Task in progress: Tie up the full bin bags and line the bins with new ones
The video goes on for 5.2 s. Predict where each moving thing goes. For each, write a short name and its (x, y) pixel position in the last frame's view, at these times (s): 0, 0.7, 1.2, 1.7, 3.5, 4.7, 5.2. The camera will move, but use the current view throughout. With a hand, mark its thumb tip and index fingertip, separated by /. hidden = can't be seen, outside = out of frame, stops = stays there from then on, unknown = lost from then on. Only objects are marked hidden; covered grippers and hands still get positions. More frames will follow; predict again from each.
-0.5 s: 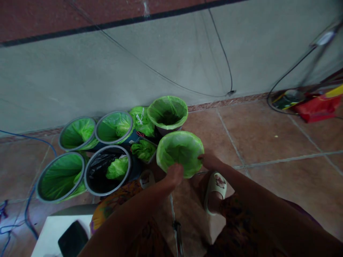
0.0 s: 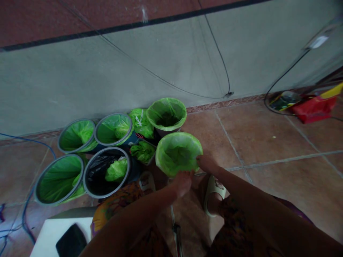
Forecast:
left hand: (190, 180)/(193, 175) (176, 169)/(177, 168) (180, 177)/(181, 177) unknown
right hand: (198, 161)/(197, 162) (203, 162)/(200, 163) (198, 171)/(195, 171) (192, 178)/(189, 177) (196, 173)/(193, 173) (198, 172)/(195, 173) (201, 160)/(198, 158)

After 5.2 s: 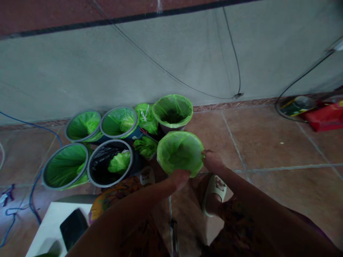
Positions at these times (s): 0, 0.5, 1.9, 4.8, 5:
left hand: (187, 178)/(189, 176) (178, 172)/(177, 175) (168, 166)/(168, 168) (179, 179)/(179, 179) (175, 179)/(175, 179)
right hand: (204, 159)/(201, 157) (205, 161)/(202, 159) (193, 176)/(185, 170) (195, 175)/(190, 176) (195, 176)/(191, 176)

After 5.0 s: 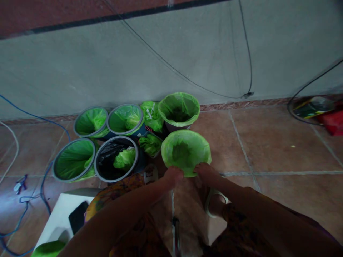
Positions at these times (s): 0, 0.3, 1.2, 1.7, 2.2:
left hand: (179, 178)/(179, 178) (177, 176)/(177, 177) (183, 179)/(186, 174) (179, 176)/(178, 177) (185, 178)/(189, 174)
right hand: (200, 175)/(195, 175) (199, 176)/(196, 176) (201, 177)/(197, 175) (203, 178)/(199, 177) (213, 169)/(206, 167)

